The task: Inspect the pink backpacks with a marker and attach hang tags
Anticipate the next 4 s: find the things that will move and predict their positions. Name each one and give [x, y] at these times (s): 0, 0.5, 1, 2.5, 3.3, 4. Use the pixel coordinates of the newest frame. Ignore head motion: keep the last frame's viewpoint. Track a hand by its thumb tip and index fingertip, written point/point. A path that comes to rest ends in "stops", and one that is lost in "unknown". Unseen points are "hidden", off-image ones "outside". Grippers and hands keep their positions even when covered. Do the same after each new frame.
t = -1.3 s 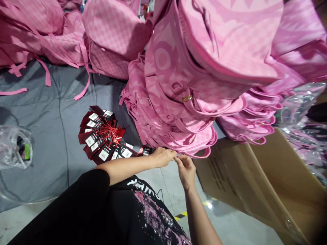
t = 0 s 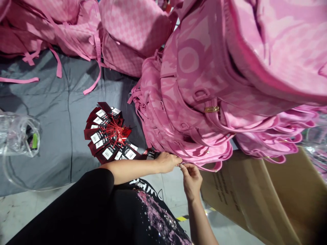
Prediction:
black hang tag with barcode and red string: [151, 154] [151, 155] [151, 162] stops
black hang tag with barcode and red string: hidden hidden hidden [143, 164] [144, 163] [155, 153]
left hand: [177, 165]/[177, 164] [179, 168]/[177, 162] [125, 126]/[125, 124] [160, 144]/[160, 144] [166, 145]/[167, 146] [160, 144]/[165, 146]
right hand: [182, 165]/[185, 166] [181, 164]/[184, 165] [131, 144]/[128, 144] [174, 151]/[173, 145] [178, 155]/[178, 159] [180, 151]/[178, 152]

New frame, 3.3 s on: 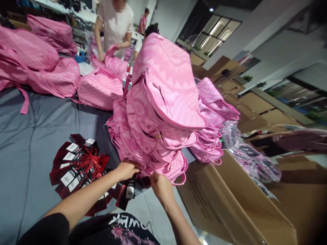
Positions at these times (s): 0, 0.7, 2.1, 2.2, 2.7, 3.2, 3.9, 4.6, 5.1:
black hang tag with barcode and red string: [122, 194] [130, 179] [138, 181] stops
left hand: [140, 169]/[141, 170] [134, 169]/[138, 170] [141, 171]/[142, 175] [141, 171]/[143, 174] [140, 173]/[141, 174] [140, 173]/[139, 177] [140, 173]/[142, 174] [138, 171]/[138, 170] [139, 172]/[138, 174]
right hand: [151, 177]/[151, 180] [149, 172]/[149, 173] [143, 168]/[143, 170] [144, 168]/[143, 170] [142, 169]/[142, 172] stops

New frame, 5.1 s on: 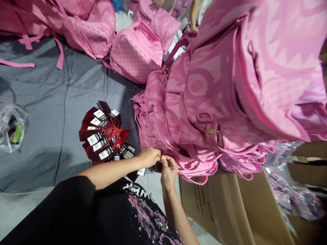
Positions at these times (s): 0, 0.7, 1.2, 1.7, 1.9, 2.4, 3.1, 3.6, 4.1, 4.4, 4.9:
black hang tag with barcode and red string: [158, 166] [158, 166] [158, 166] [158, 164] [158, 165] [157, 165] [158, 164] [156, 164] [155, 163] [154, 163] [153, 152]
left hand: [160, 157]/[158, 158] [159, 157]/[161, 159] [161, 157]/[161, 156] [161, 156]/[162, 156] [161, 155]/[162, 155] [161, 156]/[162, 157] [161, 155]/[161, 154] [161, 155]/[162, 155] [160, 154]/[160, 155] [159, 153]/[159, 153] [127, 126]/[126, 128]
right hand: [163, 156]/[163, 158] [164, 155]/[164, 156] [164, 156]/[165, 156] [165, 156]/[165, 156] [166, 156]/[166, 156] [165, 156]/[165, 156] [165, 155]/[165, 156] [164, 155]/[165, 155] [163, 154]/[164, 154] [162, 153]/[163, 154] [156, 159]/[160, 155]

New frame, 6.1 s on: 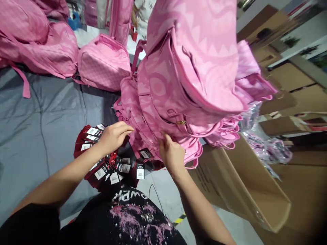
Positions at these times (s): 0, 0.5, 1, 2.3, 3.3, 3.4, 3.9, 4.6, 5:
black hang tag with barcode and red string: [123, 142] [137, 147] [146, 154] [155, 153] [147, 156] [149, 157] [155, 155] [158, 159] [160, 158]
left hand: [130, 131]/[134, 131] [147, 136]/[150, 137] [151, 154]/[161, 142] [164, 145]/[164, 146] [164, 146]/[161, 148] [162, 146]/[161, 147] [161, 145]/[160, 149] [160, 144]/[159, 147] [163, 145]/[163, 146]
right hand: [160, 140]/[160, 133] [170, 146]/[168, 140] [183, 149]/[179, 146] [171, 146]/[168, 148] [171, 147]/[165, 148] [170, 147]/[166, 150] [169, 147]/[166, 152] [168, 146]/[167, 150] [169, 146]/[169, 144]

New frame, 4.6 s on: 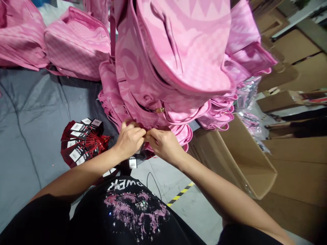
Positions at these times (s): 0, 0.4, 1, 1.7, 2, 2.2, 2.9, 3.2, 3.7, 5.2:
left hand: [142, 135]/[142, 138] [145, 136]/[146, 137] [150, 139]/[149, 141] [150, 138]/[151, 138] [151, 139]/[150, 139] [152, 138]/[152, 138] [151, 139]/[152, 135] [148, 137]/[155, 129] [149, 136]/[156, 127] [92, 137]/[94, 140]
right hand: [150, 136]/[149, 141] [150, 136]/[150, 134] [151, 135]/[154, 136] [152, 137]/[155, 136] [153, 137]/[156, 134] [154, 137]/[157, 134] [155, 137]/[156, 137] [150, 140]/[154, 139] [149, 140]/[154, 140] [129, 155]/[121, 149]

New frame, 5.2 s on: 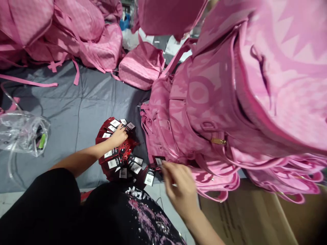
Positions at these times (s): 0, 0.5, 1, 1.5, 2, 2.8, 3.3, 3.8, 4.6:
black hang tag with barcode and red string: hidden [117, 124] [143, 132] [151, 130] [152, 135] [183, 144] [196, 132] [193, 137] [189, 145]
left hand: [126, 136]/[126, 139] [117, 132]/[117, 137] [154, 114]/[165, 114] [166, 112]/[174, 114] [174, 117]/[182, 120] [188, 131]/[192, 126] [204, 134]/[207, 129] [200, 139]/[201, 140] [200, 138]/[193, 142]
right hand: [165, 171]/[160, 162] [130, 145]/[128, 143] [210, 132]/[208, 126] [214, 139]/[210, 137] [211, 139]/[211, 138] [230, 137]/[226, 134] [215, 135]/[208, 136] [213, 142]/[201, 143] [210, 142]/[201, 147]

